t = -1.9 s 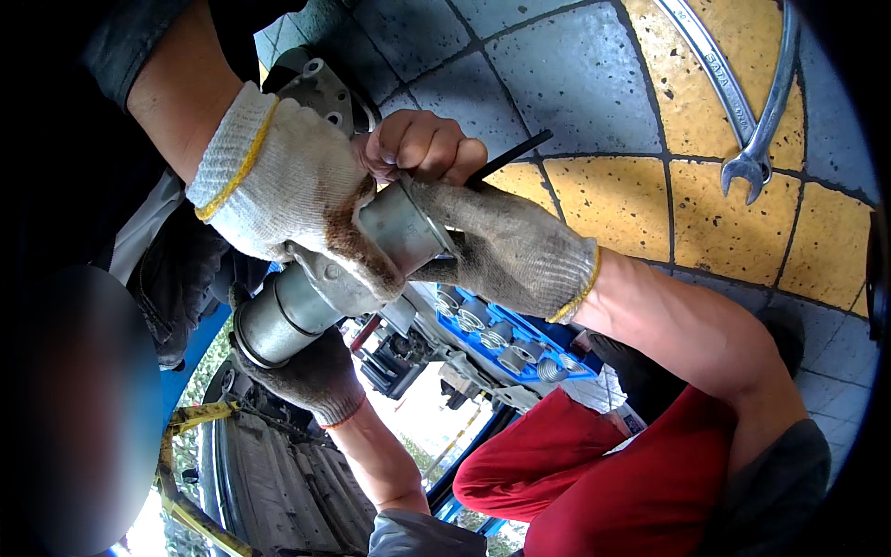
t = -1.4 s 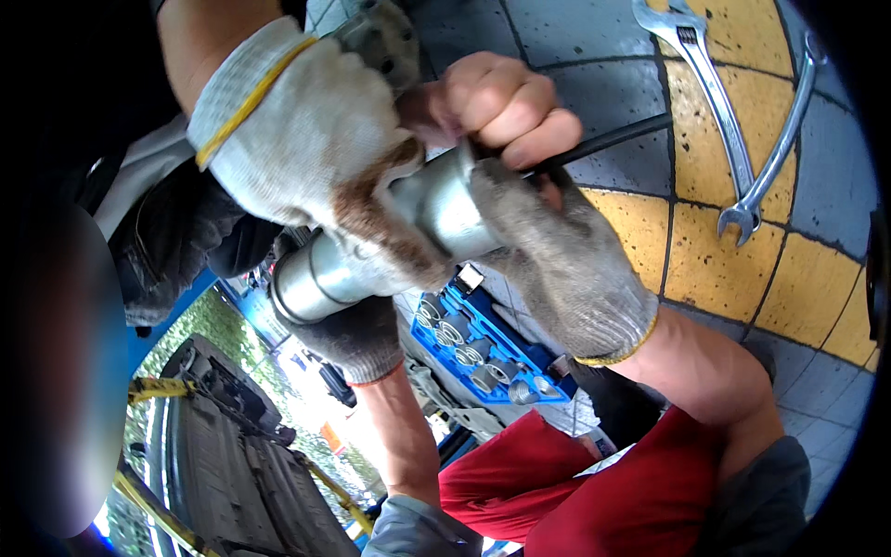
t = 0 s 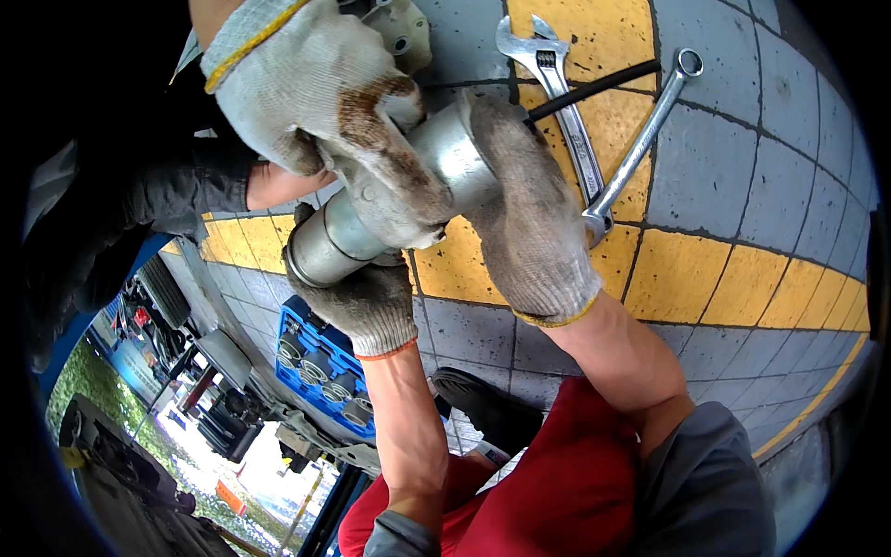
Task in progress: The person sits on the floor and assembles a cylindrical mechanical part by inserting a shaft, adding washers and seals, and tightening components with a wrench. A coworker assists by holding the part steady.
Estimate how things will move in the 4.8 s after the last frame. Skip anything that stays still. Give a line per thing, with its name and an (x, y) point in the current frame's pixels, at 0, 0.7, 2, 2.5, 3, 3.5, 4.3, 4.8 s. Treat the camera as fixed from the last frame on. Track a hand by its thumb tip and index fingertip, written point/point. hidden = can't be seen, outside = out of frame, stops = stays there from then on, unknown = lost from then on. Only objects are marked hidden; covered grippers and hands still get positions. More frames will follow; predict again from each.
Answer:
metal bracket with cylindrical press sleeves and threaded rod: (395, 202) (416, 198) (445, 182) (440, 178) (447, 175) (454, 178) (452, 182) (451, 174)
left hand: (306, 248)/(317, 209) (325, 242)/(338, 205) (305, 263)/(326, 195) (323, 257)/(350, 217) (310, 267)/(334, 222) (316, 241)/(353, 220) (334, 244)/(341, 226) (320, 247)/(378, 240)
right hand: (450, 176)/(466, 116) (454, 185)/(499, 129) (491, 150)/(503, 101) (576, 101)/(510, 82) (569, 101)/(509, 83) (585, 106)/(515, 84) (547, 153)/(532, 94) (549, 139)/(526, 93)

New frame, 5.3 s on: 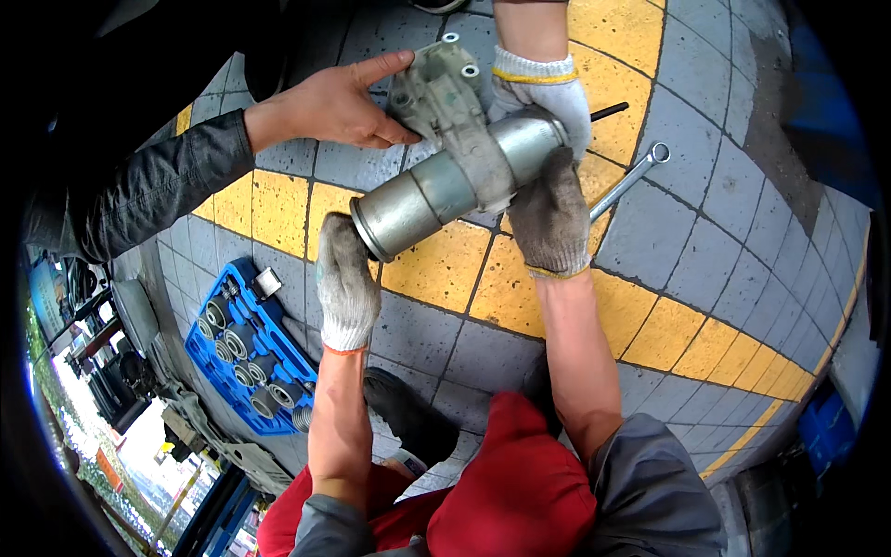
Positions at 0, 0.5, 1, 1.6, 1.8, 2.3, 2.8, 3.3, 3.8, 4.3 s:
metal bracket with cylindrical press sleeves and threaded rod: (476, 170) (483, 178) (486, 183) (520, 161) (508, 168) (497, 174) (495, 181) (473, 184) (458, 193) (460, 198)
left hand: (345, 228)/(363, 233) (379, 247)/(404, 285) (417, 276)/(419, 277) (451, 258)/(463, 267) (439, 260)/(465, 284) (434, 262)/(455, 268) (444, 270)/(449, 278) (433, 283)/(415, 262) (390, 266)/(429, 286) (407, 281)/(417, 292)
right hand: (566, 151)/(535, 115) (583, 123)/(538, 100) (564, 111)/(539, 98) (589, 103)/(561, 87) (573, 101)/(551, 97) (569, 108)/(538, 98) (563, 109)/(536, 103) (545, 97)/(514, 97) (519, 111)/(504, 102) (517, 118)/(506, 113)

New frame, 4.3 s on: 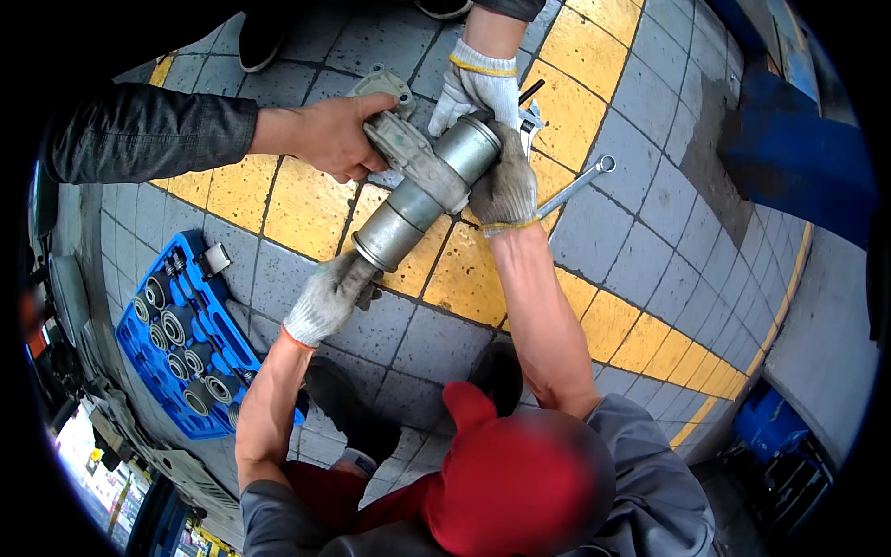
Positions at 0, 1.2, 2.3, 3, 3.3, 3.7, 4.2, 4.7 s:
metal bracket with cylindrical press sleeves and threaded rod: (436, 181) (411, 181) (411, 181) (411, 181) (407, 186) (419, 173) (417, 163) (414, 181)
combination wrench: (560, 198) (560, 198) (573, 216) (533, 349) (378, 331) (287, 230) (303, 187) (212, 244)
adjustable wrench: (529, 131) (547, 166) (474, 299) (453, 319) stops
left hand: (370, 259)/(374, 276) (283, 299)/(274, 271) (456, 320)/(436, 301) (323, 225)/(352, 232) (315, 213)/(347, 217) (331, 213)/(353, 216) (326, 218)/(356, 217) (322, 198)/(373, 195)
right hand: (493, 120)/(481, 116) (514, 191)/(547, 177) (559, 246)/(588, 218) (510, 318)/(498, 318) (361, 293)/(356, 283) (303, 242)/(308, 229) (253, 147)/(269, 125) (189, 264)/(261, 238)

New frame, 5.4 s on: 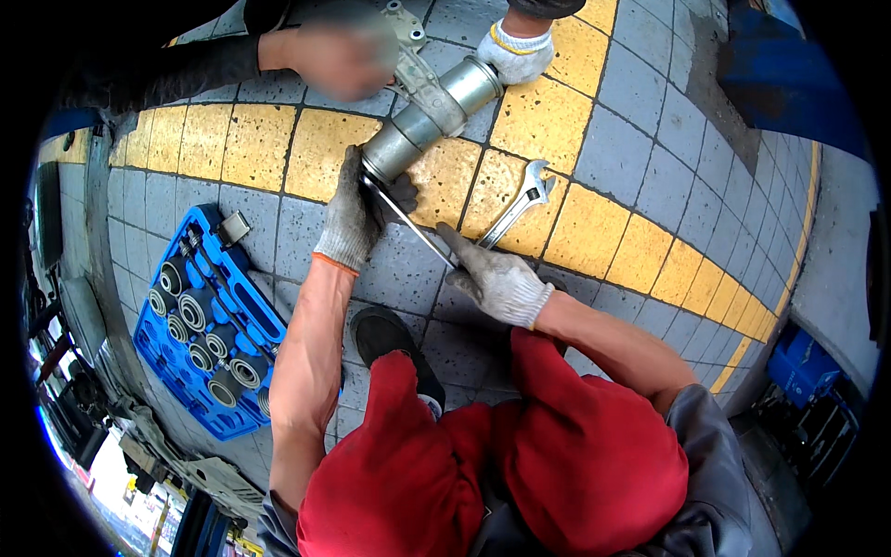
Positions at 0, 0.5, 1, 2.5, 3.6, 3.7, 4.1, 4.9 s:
metal bracket with cylindrical press sleeves and threaded rod: (439, 107) (439, 110) (439, 113) (440, 113) (445, 83) (448, 76) (457, 56) (453, 62)
combination wrench: (419, 233) (422, 236) (416, 249) (421, 245) (443, 228) (443, 222) (427, 210) (448, 195)
left hand: (348, 149)/(399, 161) (349, 147)/(400, 159) (349, 150)/(402, 160) (390, 197)/(375, 176) (394, 155)/(360, 148) (397, 150)/(361, 141) (395, 131)/(345, 113) (392, 108)/(387, 118)
right hand: (456, 277)/(450, 227) (446, 281)/(453, 262) (431, 290)/(436, 289) (481, 167)/(494, 152) (485, 42)/(432, 49) (492, 33)/(427, 39) (498, 19)/(428, 33) (466, 45)/(442, 47)

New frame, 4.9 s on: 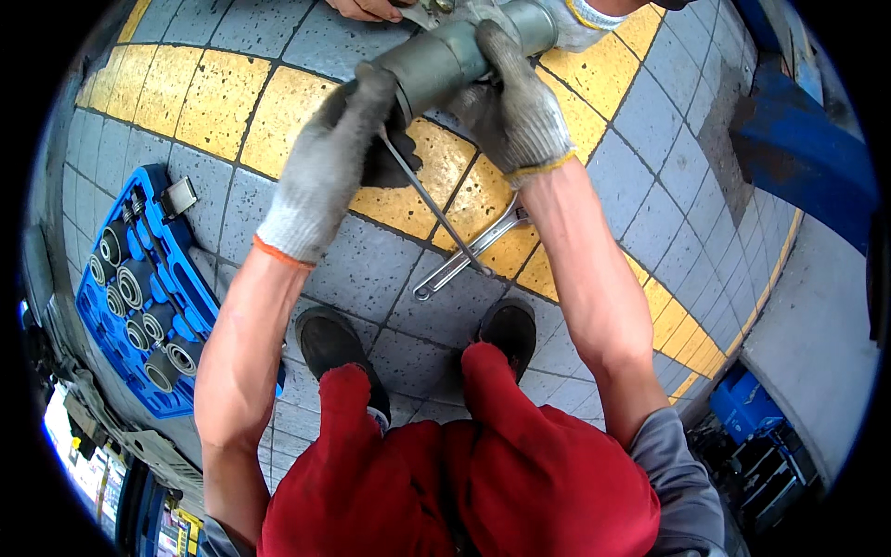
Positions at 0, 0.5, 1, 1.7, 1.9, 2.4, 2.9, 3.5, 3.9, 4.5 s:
metal bracket with cylindrical press sleeves and threaded rod: (476, 45) (495, 61) (504, 66) (494, 69) (494, 61) (480, 67) stops
combination wrench: (429, 202) (464, 214) (478, 249) (557, 238) (580, 133) (530, 130) (544, 119) (473, 82) (477, 77) (473, 92)
left hand: (384, 85)/(373, 95) (446, 135)/(417, 128) (476, 163)/(434, 141) (452, 145)/(406, 103) (482, 116)/(427, 85) (467, 124)/(416, 98) (467, 117)/(423, 89) (476, 122)/(415, 88) (472, 123)/(410, 95) (469, 123)/(413, 95)
right hand: (495, 28)/(461, 24) (505, 193)/(509, 175) (471, 278)/(473, 261) (547, 283)/(544, 254) (578, 193)/(566, 182) (555, 190)/(547, 172) (559, 184)/(555, 170) (502, 140)/(512, 136) (501, 135)/(512, 125) (497, 145)/(501, 134)

